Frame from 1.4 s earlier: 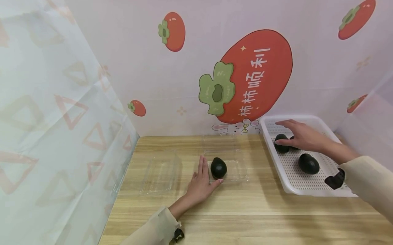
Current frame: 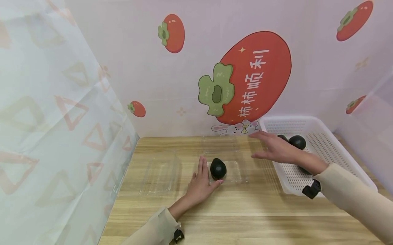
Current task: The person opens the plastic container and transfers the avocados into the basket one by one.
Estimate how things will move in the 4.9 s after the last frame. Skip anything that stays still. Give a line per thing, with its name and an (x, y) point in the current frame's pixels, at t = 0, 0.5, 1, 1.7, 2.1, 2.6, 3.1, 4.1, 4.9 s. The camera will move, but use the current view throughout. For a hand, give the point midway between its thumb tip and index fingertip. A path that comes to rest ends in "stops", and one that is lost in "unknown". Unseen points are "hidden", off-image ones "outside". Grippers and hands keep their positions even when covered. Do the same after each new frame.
right hand: (251, 147) (244, 150) (237, 153) (232, 157) (228, 160) (224, 162) (220, 165) (215, 168) (216, 171)

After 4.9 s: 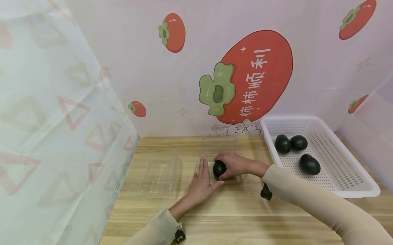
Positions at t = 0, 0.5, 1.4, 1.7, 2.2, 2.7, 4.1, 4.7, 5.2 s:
dark green avocado: (220, 170) (222, 170) (221, 170) (221, 170) (222, 170) (223, 168) (229, 163) (236, 161) (245, 159)
right hand: (217, 171) (218, 172) (219, 173) (219, 173) (219, 172) (220, 171) (223, 166) (230, 164) (239, 162)

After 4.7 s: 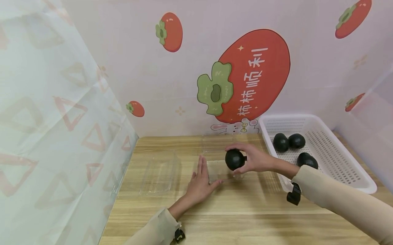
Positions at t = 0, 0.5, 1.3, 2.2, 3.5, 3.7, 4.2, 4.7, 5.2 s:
dark green avocado: (235, 160) (243, 158) (257, 151) (272, 145) (287, 148) (288, 149) (291, 153) (292, 156) (291, 160)
right hand: (229, 163) (237, 161) (251, 154) (266, 149) (282, 152) (283, 153) (287, 158) (289, 162) (289, 165)

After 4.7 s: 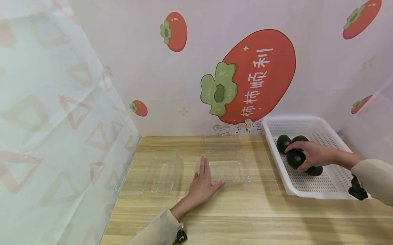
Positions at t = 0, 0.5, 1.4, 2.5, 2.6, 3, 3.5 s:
dark green avocado: (296, 159) (295, 162) (296, 165) stops

